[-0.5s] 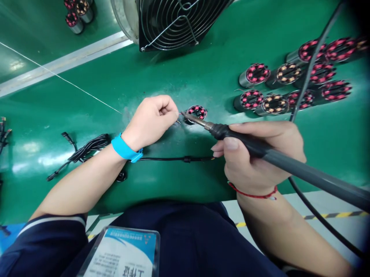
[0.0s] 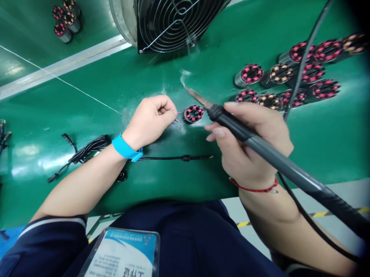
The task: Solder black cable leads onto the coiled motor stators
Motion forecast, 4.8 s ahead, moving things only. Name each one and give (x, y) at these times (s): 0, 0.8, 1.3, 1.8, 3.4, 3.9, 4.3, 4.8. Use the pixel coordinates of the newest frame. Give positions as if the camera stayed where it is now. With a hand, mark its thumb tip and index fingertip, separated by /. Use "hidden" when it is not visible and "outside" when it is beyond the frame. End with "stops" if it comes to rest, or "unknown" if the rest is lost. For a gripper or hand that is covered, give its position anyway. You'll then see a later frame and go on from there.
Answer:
soldering iron: (246, 136) (203, 110) (203, 110) (213, 108) (258, 154) (252, 154) (256, 154) (231, 114)
left hand: (172, 115)/(173, 120) (172, 114)/(172, 119) (168, 113)/(168, 113) (176, 113)/(174, 114) (170, 116)/(172, 121) stops
right hand: (213, 132)/(224, 107) (184, 113)/(178, 86) (181, 119)/(181, 92) (180, 116)/(188, 84) (215, 145)/(227, 128) (214, 145)/(223, 130) (218, 143)/(228, 125) (196, 115)/(192, 90)

